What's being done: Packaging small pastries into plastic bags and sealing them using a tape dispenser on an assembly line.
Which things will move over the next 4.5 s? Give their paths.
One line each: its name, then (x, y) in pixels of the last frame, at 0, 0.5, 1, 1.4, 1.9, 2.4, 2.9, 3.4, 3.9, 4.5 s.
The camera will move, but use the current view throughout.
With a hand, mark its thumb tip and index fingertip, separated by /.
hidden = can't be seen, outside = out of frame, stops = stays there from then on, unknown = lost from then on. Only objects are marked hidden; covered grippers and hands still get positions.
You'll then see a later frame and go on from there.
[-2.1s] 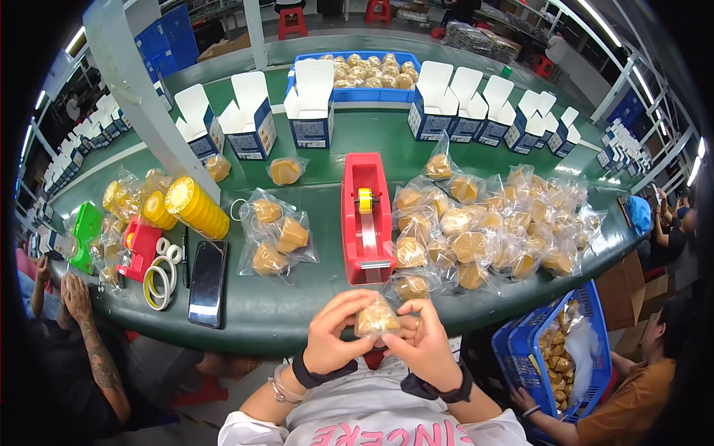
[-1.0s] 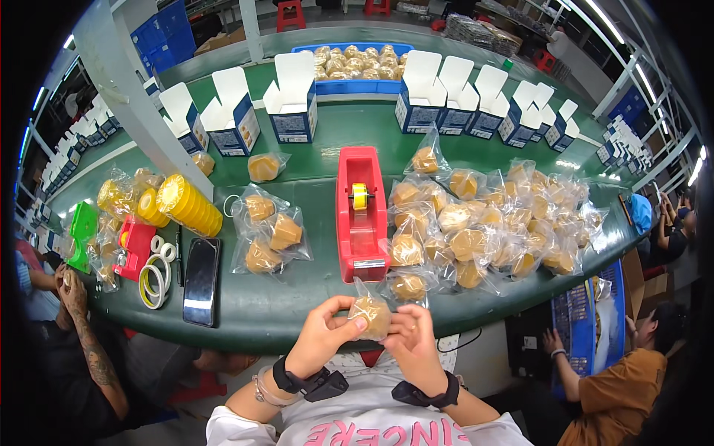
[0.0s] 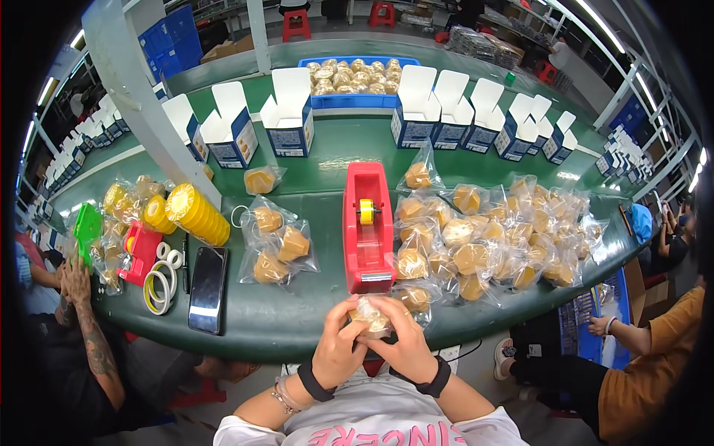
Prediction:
golden pastry in clear plastic bag: (369, 319) (356, 321) (324, 201) (305, 175) (297, 175) stops
golden pastry in clear plastic bag: (417, 174) (417, 174) (417, 174) (417, 174) (402, 173) (416, 288) (382, 331) (380, 326) (373, 330) (385, 324)
left hand: (365, 332)/(366, 315) (350, 339)/(355, 299) (352, 235)/(333, 215) (313, 161)/(293, 167) (317, 335)/(313, 287) (346, 341)/(354, 319) (365, 342)/(365, 335) (366, 359)/(362, 362) (359, 365)/(351, 371) (299, 332)/(271, 312)
right hand: (362, 336)/(372, 300) (353, 338)/(354, 301) (407, 347)/(422, 309) (483, 255)/(482, 237) (400, 168)/(410, 170) (430, 256)/(428, 254) (390, 352)/(398, 320) (386, 350)/(409, 311) (381, 350)/(393, 311) (392, 333)/(392, 309)

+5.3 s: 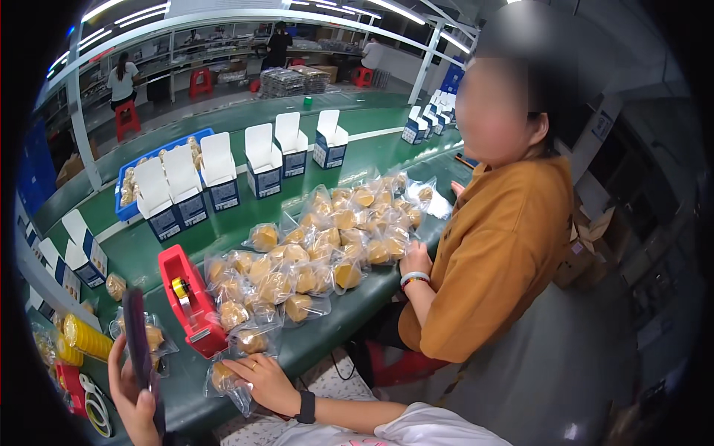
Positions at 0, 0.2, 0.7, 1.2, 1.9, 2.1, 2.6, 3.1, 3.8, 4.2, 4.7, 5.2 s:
golden pastry in clear plastic bag: (224, 377) (226, 374) (229, 379) (234, 380) (243, 382) (239, 385) (248, 386) (246, 380) (244, 374) (244, 381) (243, 379) (253, 392)
smartphone with purple case: (141, 351) (195, 299) (257, 282) hidden hidden hidden hidden hidden hidden hidden hidden hidden
left hand: (146, 383)/(122, 342) (189, 330)/(172, 279) (261, 303)/(245, 261) (318, 271)/(263, 189) (259, 416)/(251, 413) (244, 410)/(238, 409) (269, 400)/(238, 379) (255, 397)/(242, 386) (248, 393)/(244, 381) (249, 390)/(243, 385) (269, 390)/(256, 381) (268, 400)/(262, 396)
right hand: (240, 381)/(226, 359) (240, 378)/(226, 357) (238, 381)/(225, 358) (249, 382)/(239, 363) (268, 383)/(258, 369) (267, 380)/(255, 365) (274, 385)/(262, 352) (265, 396)/(253, 386) (268, 388)/(258, 383) (270, 382)/(269, 384) (284, 395)/(254, 378) (266, 411)/(253, 373)

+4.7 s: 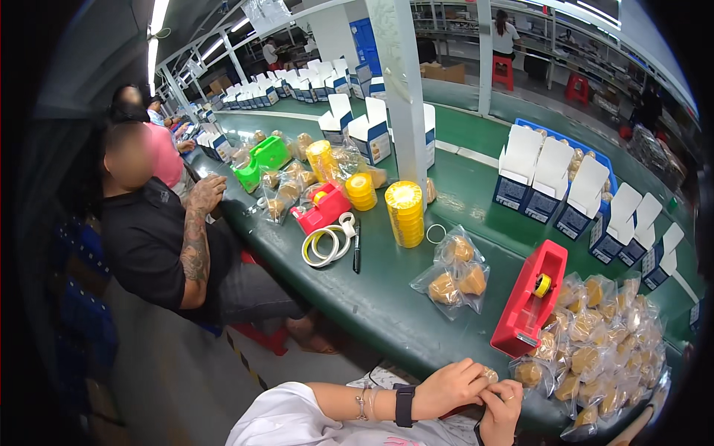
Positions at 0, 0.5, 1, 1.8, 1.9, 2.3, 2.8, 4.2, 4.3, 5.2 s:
golden pastry in clear plastic bag: (488, 377) (483, 391) (470, 414) (455, 388) (457, 379) (482, 370) (495, 371) (484, 383) (482, 381) (472, 388)
left hand: (480, 395)/(484, 383) (477, 404)/(478, 398) (467, 417)/(477, 394) (465, 396)/(476, 371) (469, 387)/(481, 362) (489, 374)/(501, 348) (497, 373)/(502, 355) (486, 400)/(496, 364) (485, 400)/(495, 353) (464, 397)/(482, 375)
right hand: (476, 406)/(489, 383) (458, 402)/(492, 379) (443, 424)/(472, 402) (500, 390)/(527, 367) (528, 363)/(544, 344) (527, 335)/(527, 333) (502, 385)/(506, 390) (474, 401)/(514, 391) (482, 401)/(525, 384) (461, 395)/(496, 366)

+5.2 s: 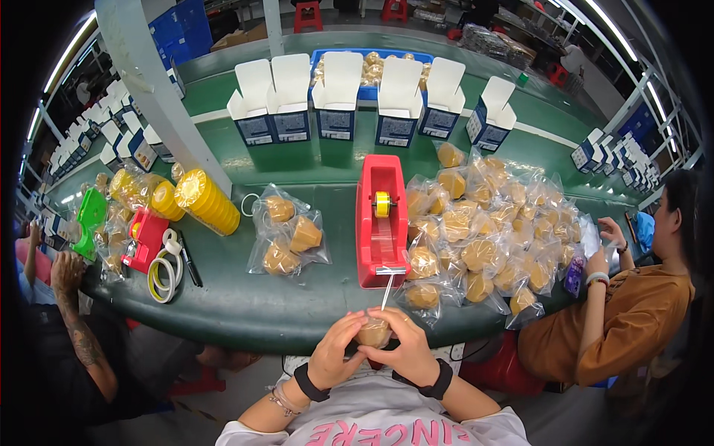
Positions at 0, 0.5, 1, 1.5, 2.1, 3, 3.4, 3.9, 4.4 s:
golden pastry in clear plastic bag: (374, 331) (371, 331) (380, 356) (480, 182) (374, 156) stops
golden pastry in clear plastic bag: (450, 154) (450, 154) (450, 154) (450, 154) (448, 156) (404, 330) (385, 331) (382, 324) (366, 333)
left hand: (370, 347)/(366, 324) (369, 348)/(369, 324) (377, 371)/(370, 345) (386, 340)/(358, 296) (351, 318)/(342, 294) (396, 350)/(391, 316) (371, 348)/(372, 328) (373, 338)/(373, 333) (361, 368)/(363, 362)
right hand: (364, 348)/(377, 305) (362, 343)/(370, 309) (372, 384)/(383, 368) (473, 202)/(497, 144) (434, 142)/(438, 135) (414, 322)/(410, 308) (394, 360)/(414, 321) (396, 343)/(412, 307) (390, 334)/(397, 332)

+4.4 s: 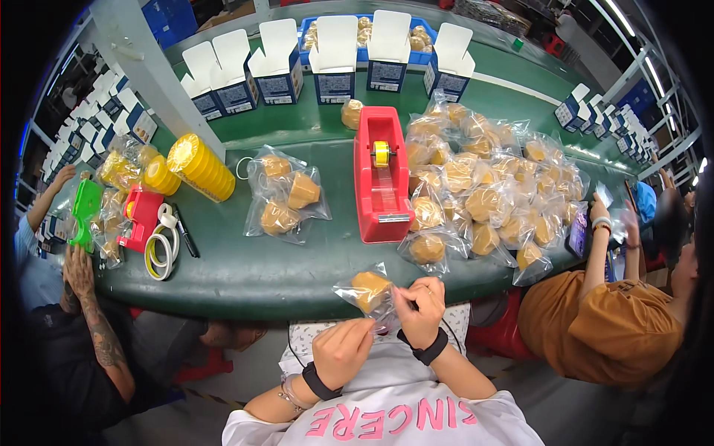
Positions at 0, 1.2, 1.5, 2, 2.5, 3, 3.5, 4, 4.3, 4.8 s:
golden pastry in clear plastic bag: (370, 292) (379, 288) (379, 283) (377, 307) (392, 278) (394, 287) (392, 298) (384, 289) (395, 293) (394, 278)
left hand: (367, 328)/(369, 322) (365, 302)/(363, 287) (375, 297)/(376, 282) (368, 310)/(368, 287) (393, 289)/(383, 256) (392, 302)/(394, 268) (376, 317)/(380, 276) (393, 304)/(381, 263) (394, 311)/(387, 287) (392, 273)/(387, 258)
right hand: (395, 291)/(402, 288) (382, 302)/(382, 292) (389, 297)/(386, 288) (380, 320)/(379, 289) (399, 212)/(398, 206) (406, 293)/(426, 279) (382, 323)/(418, 291) (380, 314)/(413, 292) (392, 316)/(421, 257) (385, 294)/(401, 263)

